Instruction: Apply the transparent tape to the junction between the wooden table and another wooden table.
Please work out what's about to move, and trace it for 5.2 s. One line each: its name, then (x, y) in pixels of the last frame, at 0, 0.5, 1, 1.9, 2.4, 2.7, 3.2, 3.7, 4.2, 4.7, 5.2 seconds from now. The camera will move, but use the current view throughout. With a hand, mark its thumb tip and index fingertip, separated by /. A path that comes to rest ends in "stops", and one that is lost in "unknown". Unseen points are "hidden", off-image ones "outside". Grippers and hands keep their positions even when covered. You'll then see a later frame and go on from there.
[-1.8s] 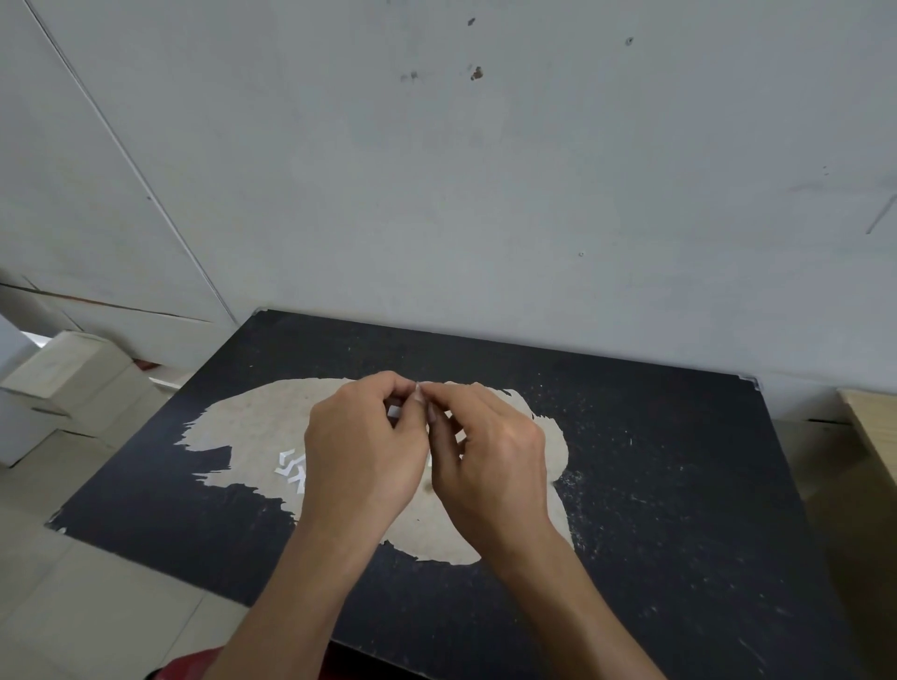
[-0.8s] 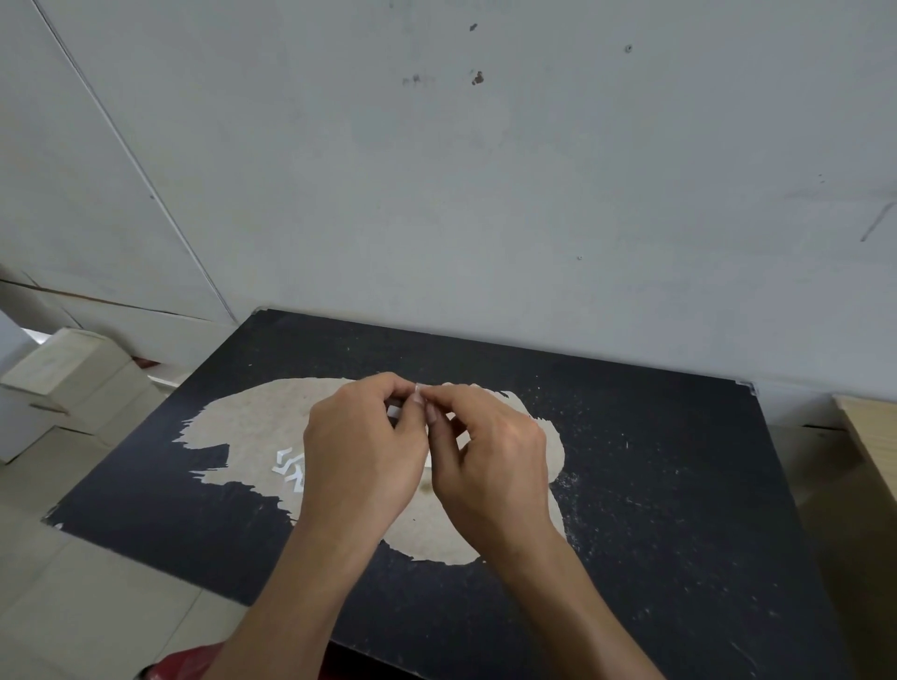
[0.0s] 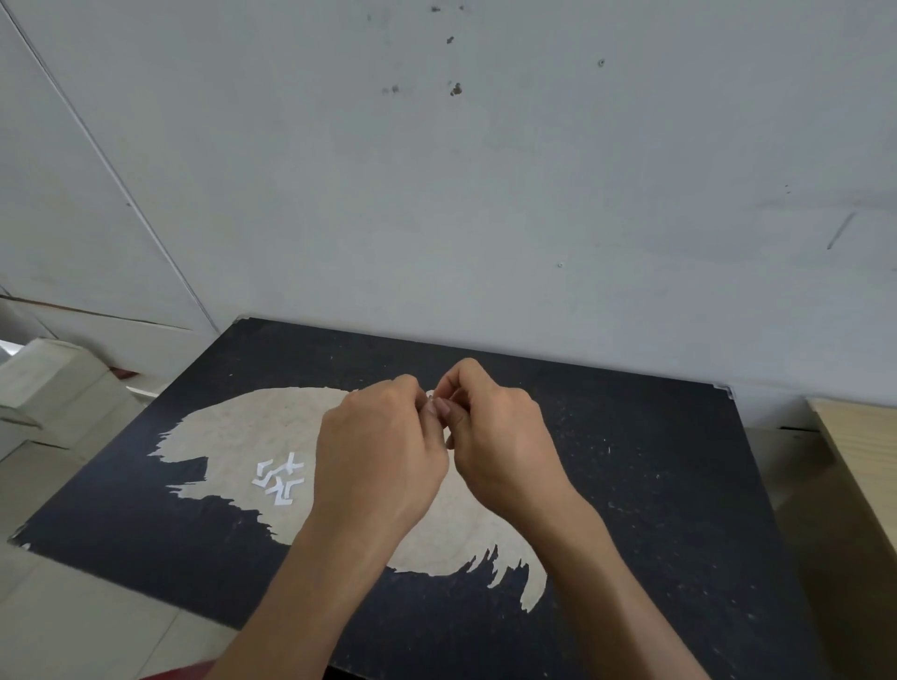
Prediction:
transparent adhesive corner guard: (430, 397) (433, 398) (426, 398) (398, 380) (406, 383) (416, 390) (430, 401) (428, 393) (426, 403) (434, 405) (422, 405)
left hand: (430, 383)/(425, 395) (438, 391)/(433, 401) (423, 389)/(423, 408) (393, 362)/(391, 369) (406, 365)/(401, 365) (410, 371)/(410, 380) (427, 375)/(429, 384) (420, 366)/(420, 374) (417, 383)/(421, 391) (428, 396)/(442, 427) (417, 412)/(436, 403)
right hand: (439, 395)/(441, 402) (439, 399)/(444, 405) (430, 402)/(435, 406) (411, 395)/(394, 380) (421, 392)/(409, 381) (423, 393)/(420, 397) (436, 403)/(443, 413) (441, 401)/(428, 390) (431, 407)/(436, 410) (442, 405)/(447, 415) (427, 404)/(434, 414)

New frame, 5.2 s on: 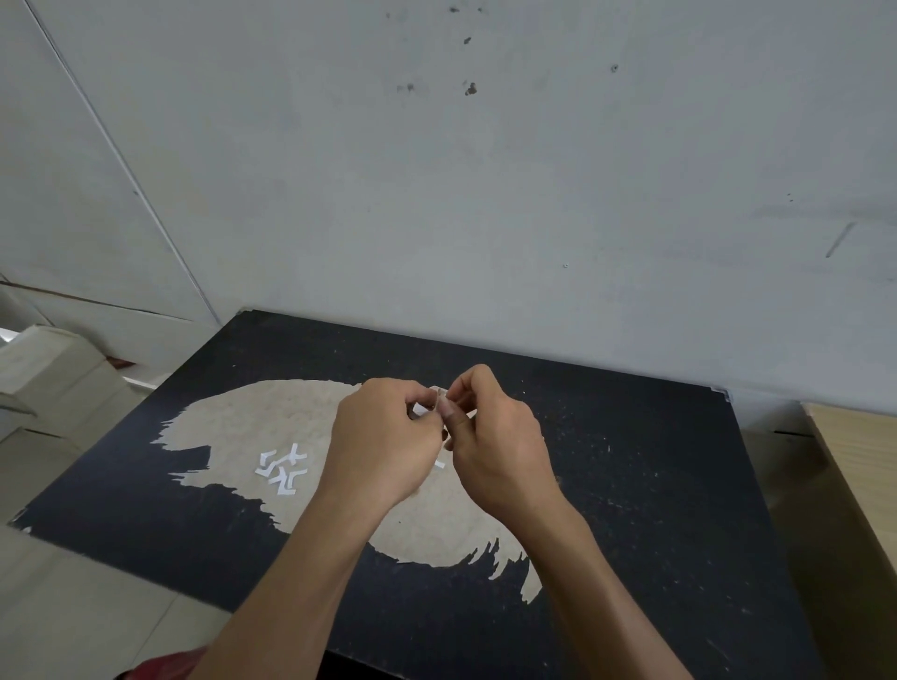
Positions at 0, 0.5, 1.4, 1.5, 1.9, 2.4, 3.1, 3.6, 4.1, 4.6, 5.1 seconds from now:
transparent adhesive corner guard: (437, 394) (438, 396) (439, 382) (439, 385) (425, 380) (379, 378) (211, 458) (168, 466) (222, 464) (470, 510) outside
left hand: (433, 400)/(450, 392) (431, 397)/(435, 387) (426, 384)/(451, 386) (427, 383)/(448, 378) (410, 390)/(428, 376) (379, 397)/(390, 381) (214, 466)/(210, 458) (166, 479)/(166, 469) (222, 472)/(220, 462) (468, 524)/(473, 515) outside
right hand: (443, 393)/(449, 403) (447, 403)/(450, 416) (439, 405)/(438, 410) (436, 410)/(435, 412) (423, 406)/(425, 413) (390, 399)/(392, 402) (303, 462)/(307, 464) (289, 481)/(291, 470) (316, 466)/(317, 462) (481, 507)/(475, 514) outside

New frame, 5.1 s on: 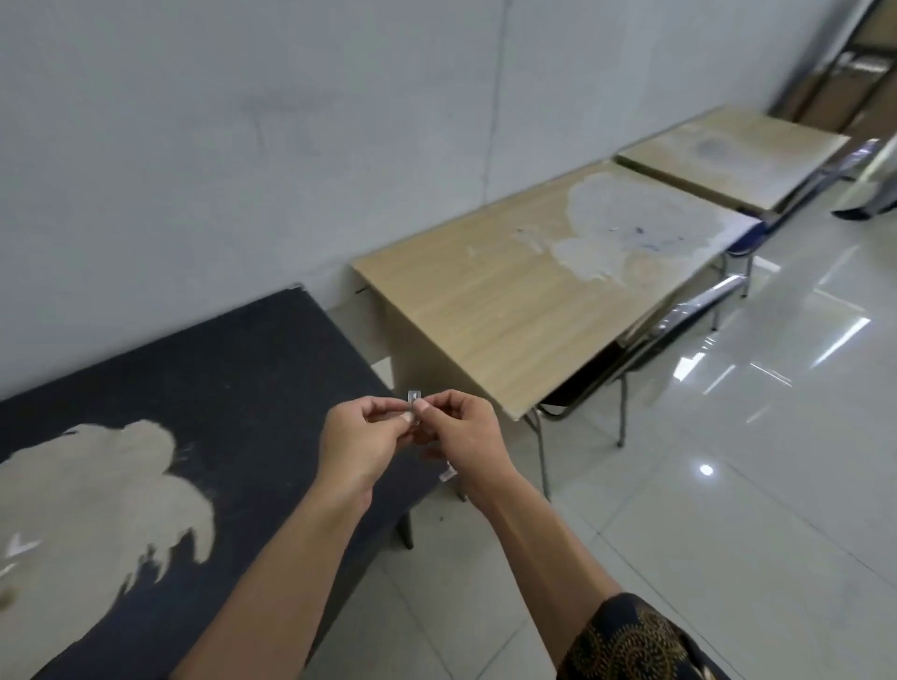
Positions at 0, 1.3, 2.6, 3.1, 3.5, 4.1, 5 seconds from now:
transparent adhesive corner guard: (415, 400) (807, 269) (872, 163) (838, 139) (783, 137) (712, 117) (632, 140)
left hand: (408, 420)/(410, 411) (806, 262)/(800, 259) (879, 161)/(871, 157) (839, 139)/(831, 137) (779, 138)/(778, 139) (711, 119)/(709, 118) (628, 139)/(633, 134)
right hand: (414, 404)/(412, 416) (813, 271)/(816, 271) (871, 167)/(862, 166) (841, 138)/(844, 136) (787, 135)/(786, 135) (716, 117)/(713, 115) (635, 143)/(633, 146)

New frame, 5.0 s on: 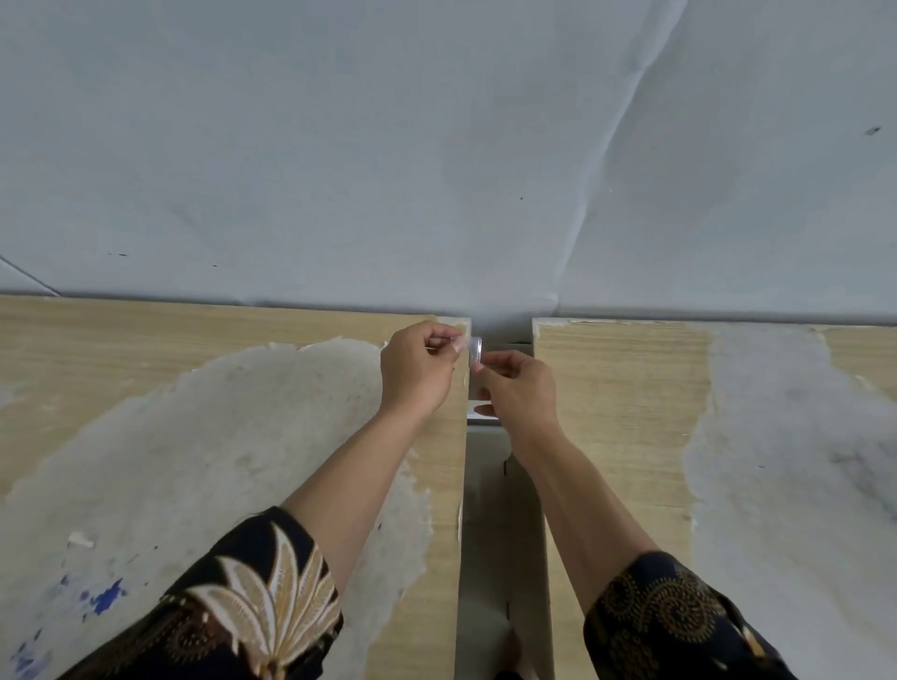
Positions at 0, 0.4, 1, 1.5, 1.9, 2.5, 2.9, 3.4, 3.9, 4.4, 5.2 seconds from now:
transparent adhesive corner guard: (471, 348) (462, 323) stops
left hand: (461, 338)/(464, 337) (453, 318)/(453, 318) (459, 317)/(456, 314) (455, 318)/(452, 314) (457, 321)/(455, 315) stops
right hand: (476, 362)/(478, 361) (467, 331)/(470, 337) (467, 322)/(468, 331) (469, 322)/(470, 331) (468, 323)/(470, 332) (473, 322)/(477, 330) (465, 315)/(466, 331) (468, 314)/(464, 331) (467, 324)/(463, 339) (468, 325)/(463, 344) (469, 325)/(469, 353)

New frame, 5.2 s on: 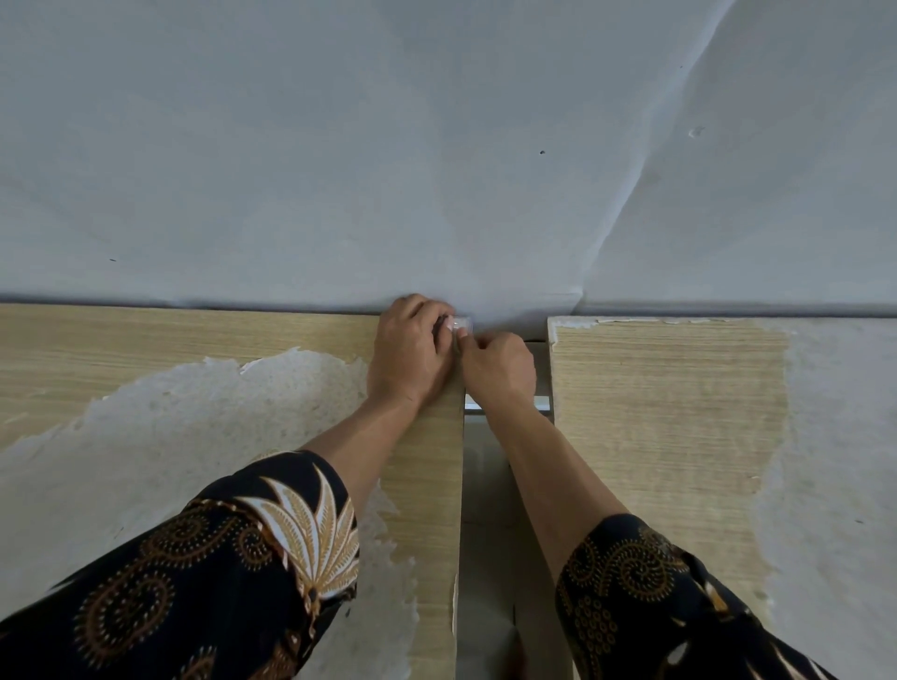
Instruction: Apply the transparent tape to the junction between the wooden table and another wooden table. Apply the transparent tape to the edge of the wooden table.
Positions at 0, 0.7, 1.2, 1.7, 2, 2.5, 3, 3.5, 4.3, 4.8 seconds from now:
left hand: (442, 322)/(445, 321) (443, 327)/(445, 326) (443, 348)/(450, 324) (444, 346)/(449, 320) (437, 351)/(446, 321) (445, 381)/(434, 333) (227, 631)/(183, 529) unknown
right hand: (465, 327)/(465, 365) (463, 315)/(461, 352) (462, 329)/(462, 364) (465, 316)/(459, 356) (460, 316)/(458, 351) (467, 375)/(494, 356) (278, 625)/(366, 490) unknown

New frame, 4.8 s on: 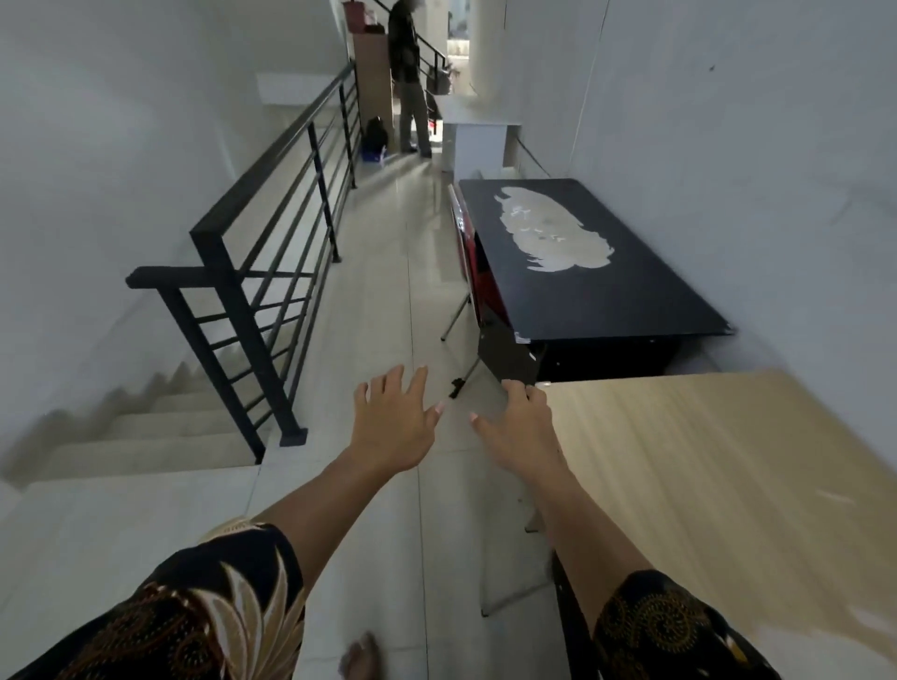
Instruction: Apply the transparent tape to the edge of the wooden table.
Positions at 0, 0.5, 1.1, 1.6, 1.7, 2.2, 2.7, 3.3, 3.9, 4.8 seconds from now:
transparent adhesive corner guard: hidden (527, 229) (527, 229) (527, 229) (527, 229) (527, 229) (527, 229) (526, 229) (531, 170) (518, 122)
left hand: (438, 398)/(420, 360) (402, 286)/(396, 264) (430, 216)/(426, 201) (446, 185)/(445, 175) (450, 182)/(451, 174) (476, 183)/(483, 176) (502, 198)/(507, 198) (501, 203)/(506, 205) (527, 162)/(530, 164) (514, 116)/(516, 116)
right hand: (470, 413)/(506, 381) (416, 299)/(450, 285) (440, 233)/(466, 225) (454, 201)/(476, 200) (459, 198)/(481, 199) (481, 196)/(499, 202) (513, 214)/(521, 220) (523, 223)/(528, 225) (529, 166)/(528, 166) (513, 115)/(517, 116)

